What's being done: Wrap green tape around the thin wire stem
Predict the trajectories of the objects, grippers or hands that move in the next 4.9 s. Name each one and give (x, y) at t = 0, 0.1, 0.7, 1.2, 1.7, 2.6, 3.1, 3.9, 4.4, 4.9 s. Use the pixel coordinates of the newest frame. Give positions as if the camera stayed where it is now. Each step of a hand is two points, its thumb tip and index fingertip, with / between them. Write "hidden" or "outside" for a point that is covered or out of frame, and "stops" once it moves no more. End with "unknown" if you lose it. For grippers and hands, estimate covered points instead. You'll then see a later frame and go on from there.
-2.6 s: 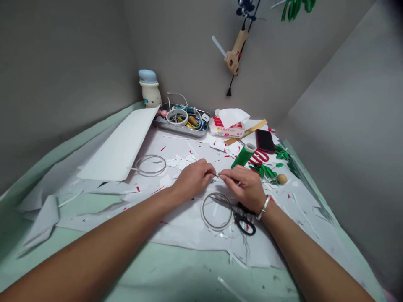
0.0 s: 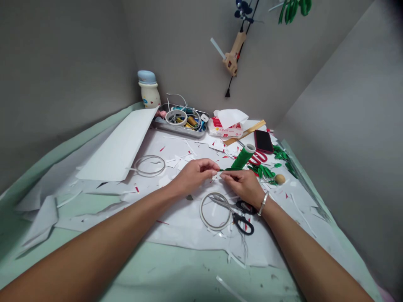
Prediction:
thin wire stem wrapped in green: (225, 170) (222, 168) (231, 178) (228, 184) (216, 174) (231, 181) (225, 182) (230, 183) (224, 181) (218, 172)
left hand: (218, 174)/(219, 173) (215, 171)/(216, 171) (219, 178)/(222, 179) (215, 181)/(220, 182) (210, 173)/(214, 175) (218, 179)/(222, 180) (213, 177)/(218, 179) (218, 179)/(222, 182) (213, 177)/(218, 180) (208, 171)/(213, 172)
right hand: (224, 177)/(219, 178) (222, 180)/(217, 182) (227, 173)/(223, 174) (229, 170)/(226, 171) (221, 180)/(216, 180) (230, 169)/(226, 169) (228, 171)/(223, 172) (229, 170)/(225, 172) (227, 173)/(222, 173) (217, 184)/(213, 184)

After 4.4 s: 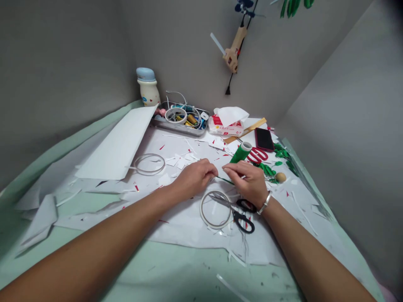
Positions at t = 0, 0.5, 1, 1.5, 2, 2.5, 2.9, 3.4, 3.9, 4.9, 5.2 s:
thin wire stem wrapped in green: (224, 180) (219, 170) (223, 166) (231, 179) (226, 182) (218, 170) (228, 170) (226, 184) (221, 168) (226, 182) (223, 166)
left hand: (213, 175)/(218, 178) (208, 169)/(213, 170) (213, 168)/(215, 168) (219, 176)/(222, 177) (215, 177)/(220, 179) (209, 169)/(213, 171) (216, 171)/(219, 171) (214, 177)/(220, 180) (211, 168)/(214, 169) (214, 177)/(219, 180) (214, 167)/(216, 168)
right hand: (227, 171)/(222, 171) (218, 182)/(213, 182) (219, 181)/(214, 183) (228, 170)/(224, 171) (228, 170)/(223, 171) (219, 181)/(214, 180) (224, 176)/(219, 177) (228, 170)/(223, 171) (217, 183)/(213, 186) (228, 170)/(223, 170) (219, 181)/(215, 183)

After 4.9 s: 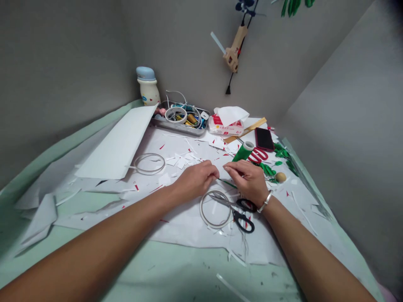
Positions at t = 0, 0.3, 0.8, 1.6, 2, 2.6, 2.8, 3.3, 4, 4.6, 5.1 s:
thin wire stem wrapped in green: (226, 182) (223, 166) (231, 181) (226, 167) (229, 183) (220, 177) (230, 179) (218, 175) (214, 166) (213, 162) (212, 157)
left hand: (214, 177)/(219, 179) (214, 167)/(216, 167) (218, 178)/(222, 180) (216, 169)/(217, 169) (215, 177)/(219, 179) (211, 175)/(216, 176) (218, 177)/(221, 179) (210, 173)/(215, 175) (204, 167)/(207, 168) (203, 165)/(207, 166) (201, 162)/(204, 162)
right hand: (228, 169)/(223, 170) (219, 181)/(215, 183) (230, 168)/(226, 169) (223, 176)/(218, 178) (229, 168)/(225, 169) (224, 173)/(219, 174) (229, 169)/(225, 171) (224, 174)/(218, 175) (222, 175)/(218, 176) (216, 175)/(215, 178) (215, 177)/(214, 181)

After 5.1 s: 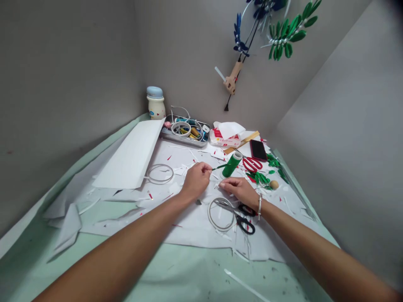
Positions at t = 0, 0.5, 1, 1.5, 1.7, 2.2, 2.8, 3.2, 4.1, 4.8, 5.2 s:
thin wire stem wrapped in green: (218, 168) (224, 181) (220, 175) (219, 177) (229, 189) (220, 174) (219, 171) (228, 173) (218, 176) (218, 178) (222, 170)
left hand: (209, 172)/(211, 172) (213, 180)/(217, 182) (210, 176)/(213, 177) (210, 178)/(213, 179) (219, 186)/(223, 188) (211, 175)/(214, 176) (211, 173)/(212, 174) (220, 175)/(221, 176) (211, 176)/(213, 177) (212, 179)/(215, 181) (216, 172)/(216, 173)
right hand: (221, 185)/(220, 189) (222, 171)/(219, 172) (226, 173)/(224, 176) (227, 177)/(223, 179) (227, 173)/(224, 175) (222, 183)/(217, 185) (221, 186)/(217, 187) (223, 180)/(219, 182) (222, 183)/(219, 184) (224, 179)/(220, 180) (221, 184)/(217, 186)

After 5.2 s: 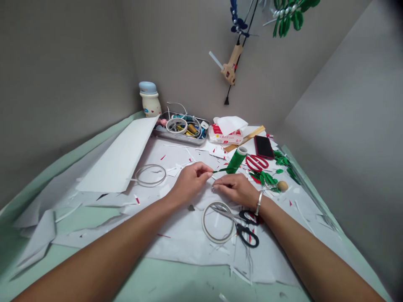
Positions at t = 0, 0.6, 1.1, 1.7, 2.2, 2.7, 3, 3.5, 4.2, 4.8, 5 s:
thin wire stem wrapped in green: (219, 171) (222, 172) (228, 190) (224, 189) (219, 170) (228, 191) (222, 172) (229, 189) (230, 190) (224, 188) (229, 185)
left hand: (211, 173)/(212, 174) (214, 175)/(215, 176) (215, 187)/(219, 189) (212, 186)/(216, 188) (209, 174)/(211, 174) (216, 190)/(220, 190) (213, 175)/(214, 175) (217, 187)/(220, 188) (217, 187)/(220, 189) (213, 186)/(216, 187) (216, 186)/(219, 185)
right hand: (217, 187)/(213, 189) (220, 181)/(216, 182) (225, 173)/(222, 176) (223, 177)/(219, 179) (216, 191)/(214, 193) (224, 176)/(221, 178) (219, 187)/(217, 189) (226, 172)/(223, 174) (226, 172)/(223, 175) (222, 179)/(219, 181) (225, 172)/(224, 176)

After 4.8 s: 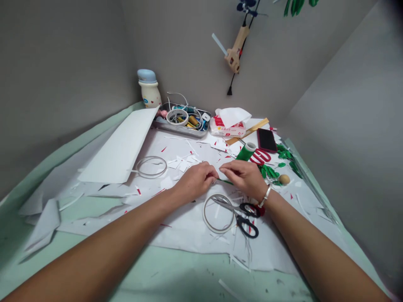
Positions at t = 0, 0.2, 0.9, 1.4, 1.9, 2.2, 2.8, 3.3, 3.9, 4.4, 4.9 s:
thin wire stem wrapped in green: (224, 180) (229, 177) (216, 171) (229, 179) (222, 163) (219, 168) (219, 163) (225, 164) (227, 166) (230, 181) (225, 180)
left hand: (213, 178)/(217, 180) (217, 178)/(220, 177) (207, 172)/(211, 174) (216, 176)/(220, 178) (211, 169)/(215, 162) (208, 169)/(211, 171) (208, 166)/(210, 168) (213, 168)/(215, 169) (215, 169)/(217, 170) (217, 178)/(220, 180) (213, 178)/(217, 179)
right hand: (223, 172)/(219, 173) (226, 165)/(225, 169) (217, 182)/(214, 182) (224, 167)/(223, 170) (217, 180)/(215, 184) (217, 182)/(214, 184) (217, 182)/(212, 184) (220, 175)/(217, 177) (222, 173)/(218, 175) (228, 164)/(225, 166) (226, 169)/(221, 170)

